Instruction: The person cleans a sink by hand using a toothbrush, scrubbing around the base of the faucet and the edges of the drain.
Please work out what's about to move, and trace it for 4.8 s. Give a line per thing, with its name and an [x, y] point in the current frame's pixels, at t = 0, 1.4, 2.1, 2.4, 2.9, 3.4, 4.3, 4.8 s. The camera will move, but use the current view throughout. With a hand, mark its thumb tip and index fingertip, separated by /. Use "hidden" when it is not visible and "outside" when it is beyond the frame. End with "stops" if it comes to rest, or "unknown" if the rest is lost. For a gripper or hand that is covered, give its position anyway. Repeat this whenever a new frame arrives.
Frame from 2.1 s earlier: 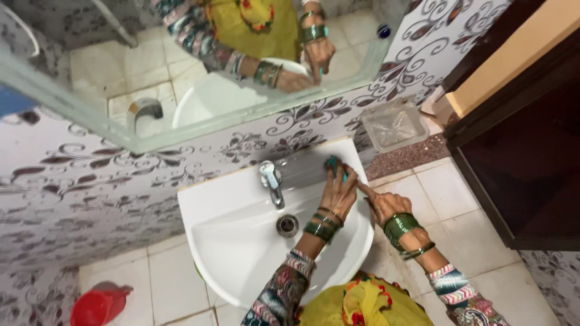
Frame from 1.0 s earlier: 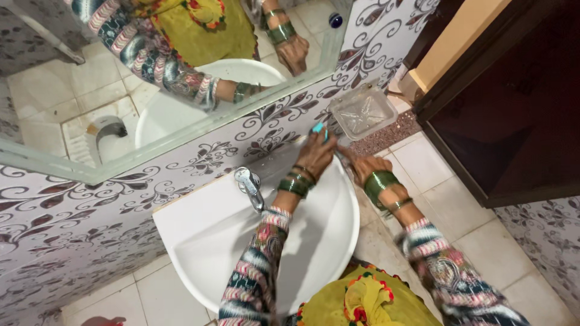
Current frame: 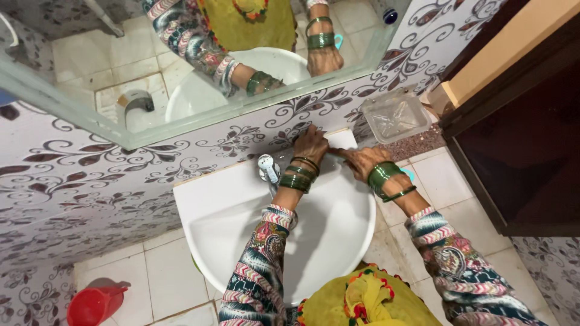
turquoise long-handled scrub brush: [356, 158] [345, 171] [347, 171] [348, 170] [348, 168] [351, 163] stops
left hand: [316, 154]/[319, 147] [307, 170]/[312, 159] [305, 178]/[308, 153] [303, 177]/[312, 163] [304, 176]/[306, 162] [307, 177]/[309, 155] [299, 164]/[306, 154] [308, 162]/[314, 152]
right hand: [348, 162]/[330, 147] [342, 173]/[323, 162] [345, 173]/[321, 165] [347, 173]/[322, 163] [348, 171]/[323, 162] [345, 171]/[328, 158] [344, 162]/[325, 149] [341, 164]/[324, 152]

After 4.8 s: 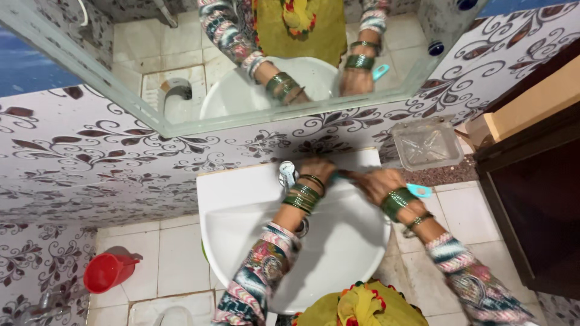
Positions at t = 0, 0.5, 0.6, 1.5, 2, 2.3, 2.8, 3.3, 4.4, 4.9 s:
turquoise long-handled scrub brush: [369, 180] [372, 179] [355, 175] [412, 190] [401, 188] [374, 196] [360, 193] [355, 195] [344, 174] [347, 172]
left hand: [327, 177]/[334, 167] [332, 171]/[332, 171] [318, 167]/[319, 166] [384, 161]/[382, 159] [367, 165]/[369, 161] [336, 177]/[340, 173] [323, 187]/[321, 179] [316, 191]/[315, 189] [313, 164]/[305, 155] [318, 170]/[314, 164]
right hand: [358, 184]/[343, 170] [356, 180]/[345, 165] [346, 178]/[334, 164] [403, 187]/[395, 166] [395, 185]/[384, 164] [364, 193]/[351, 176] [353, 195]/[338, 180] [351, 199]/[329, 188] [334, 181]/[323, 167] [336, 178]/[325, 165]

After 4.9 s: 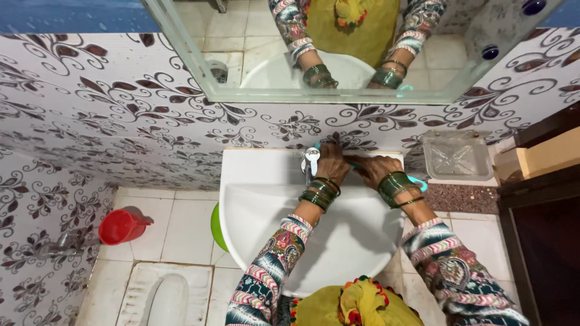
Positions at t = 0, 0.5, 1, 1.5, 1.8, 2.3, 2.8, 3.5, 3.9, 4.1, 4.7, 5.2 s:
turquoise long-handled scrub brush: [371, 168] [376, 198] [368, 208] [343, 208] [328, 212] [283, 199] [290, 196] [286, 186] [285, 184] [284, 200] [267, 174] [269, 172]
left hand: [341, 162]/[338, 155] [356, 193]/[353, 186] [335, 205]/[336, 188] [313, 221]/[317, 200] [298, 217]/[301, 200] [247, 205]/[262, 180] [265, 182]/[286, 169] [269, 180]/[284, 157] [272, 179]/[285, 157] [265, 190]/[280, 168] [240, 174]/[255, 153] [225, 173]/[241, 157]
right hand: [359, 171]/[351, 156] [368, 196]/[360, 178] [366, 211]/[347, 192] [349, 206]/[323, 191] [323, 214]/[314, 196] [285, 209]/[270, 182] [294, 207]/[289, 172] [282, 192]/[287, 159] [278, 187]/[285, 159] [278, 198]/[286, 167] [268, 184]/[259, 158] [262, 170]/[248, 157]

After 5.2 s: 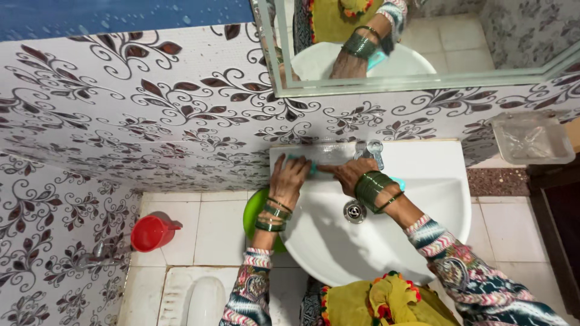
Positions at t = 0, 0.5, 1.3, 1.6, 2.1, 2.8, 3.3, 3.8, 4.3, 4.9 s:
turquoise long-handled scrub brush: [343, 175] [348, 166] [319, 151] [321, 152] [353, 159] [328, 167] [343, 177] [367, 188] [376, 188] [385, 208]
left hand: [291, 178]/[309, 160] [295, 180]/[308, 168] [269, 155]/[279, 144] [268, 163]/[277, 149] [292, 164]/[304, 157] [275, 167]/[285, 159] [284, 182]/[296, 171] [306, 178]/[321, 169] [318, 176]/[333, 166] [333, 174]/[349, 169]
right hand: [337, 174]/[319, 160] [332, 173]/[319, 166] [305, 153]/[295, 147] [308, 157]/[298, 154] [332, 164]/[322, 156] [315, 165]/[302, 156] [332, 177]/[314, 168] [357, 186]/[338, 170] [363, 187]/[350, 169] [376, 206]/[365, 178]

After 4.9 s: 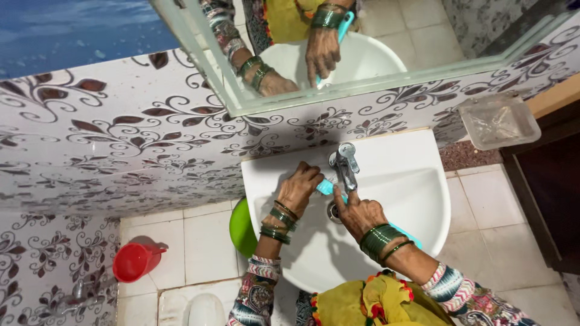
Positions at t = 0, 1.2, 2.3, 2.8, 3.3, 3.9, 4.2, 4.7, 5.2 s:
turquoise long-handled scrub brush: [362, 209] [344, 164] [380, 131] [390, 135] [401, 139] [426, 155] [431, 154] [431, 160] [431, 166]
left hand: [307, 182]/[323, 175] [298, 153]/[309, 144] [322, 151]/[330, 132] [333, 152]/[345, 135] [345, 145]/[350, 130] [360, 139]/[374, 124] [381, 162]/[383, 146] [382, 166]/[386, 151] [386, 168]/[392, 147]
right hand: [354, 208]/[340, 181] [330, 165]/[332, 165] [373, 140]/[356, 132] [394, 136]/[364, 132] [404, 142]/[375, 135] [423, 153]/[394, 141] [431, 151]/[404, 140] [430, 163]/[402, 149] [432, 170]/[408, 151]

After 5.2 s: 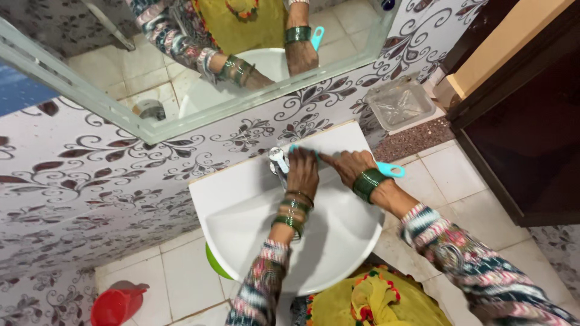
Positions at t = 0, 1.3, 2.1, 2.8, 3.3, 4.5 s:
turquoise long-handled scrub brush: [346, 161] [399, 161] [410, 192] [377, 172] [366, 170] [351, 177]
left hand: [310, 171]/[310, 151] [359, 164]/[366, 140] [364, 196]/[366, 174] [348, 206]/[349, 179] [348, 211]/[345, 179] [314, 213]/[315, 188]
right hand: [346, 165]/[322, 152] [399, 162]/[380, 144] [402, 189]/[380, 171] [374, 184]/[359, 175] [363, 180]/[352, 172] [349, 183]/[325, 180]

